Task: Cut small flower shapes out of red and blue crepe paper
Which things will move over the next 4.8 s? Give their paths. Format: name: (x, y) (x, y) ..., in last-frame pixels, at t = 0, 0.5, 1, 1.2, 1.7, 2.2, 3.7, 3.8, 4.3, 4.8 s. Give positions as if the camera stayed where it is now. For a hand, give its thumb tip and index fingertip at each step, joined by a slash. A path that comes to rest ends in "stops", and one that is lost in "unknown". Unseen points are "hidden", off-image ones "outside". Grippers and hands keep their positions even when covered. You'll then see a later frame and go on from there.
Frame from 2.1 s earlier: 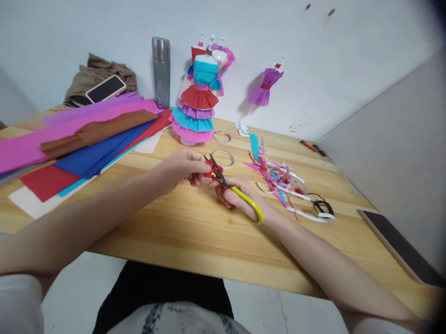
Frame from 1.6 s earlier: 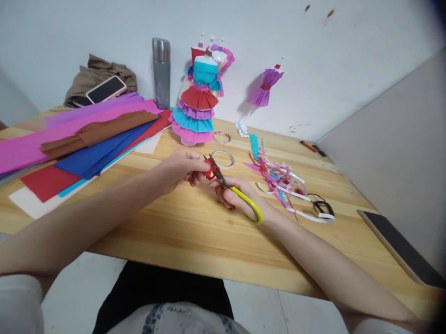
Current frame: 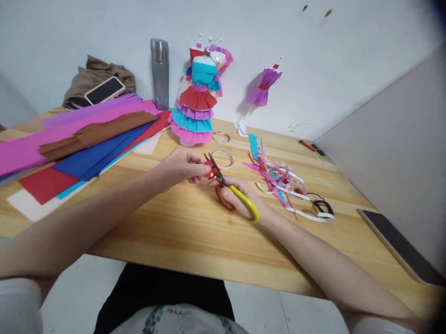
small red crepe paper piece: (210, 170) (210, 167) (211, 166) (210, 166) (211, 166) (209, 166) (205, 163) (205, 162) (203, 161) (202, 159)
left hand: (209, 170)/(206, 176) (217, 173)/(211, 176) (213, 171)/(208, 175) (213, 171)/(206, 175) (213, 170)/(206, 176) (211, 171)/(206, 176) (207, 163)/(199, 170) (207, 162)/(199, 169) (206, 159)/(197, 168) (202, 155)/(196, 163)
right hand: (219, 189)/(209, 191) (220, 188)/(208, 192) (220, 186)/(209, 189) (220, 187)/(208, 188) (220, 186)/(210, 191) (220, 186)/(209, 190) (220, 187)/(211, 192) (220, 187)/(212, 192) (220, 187)/(213, 195) (218, 189)/(217, 197)

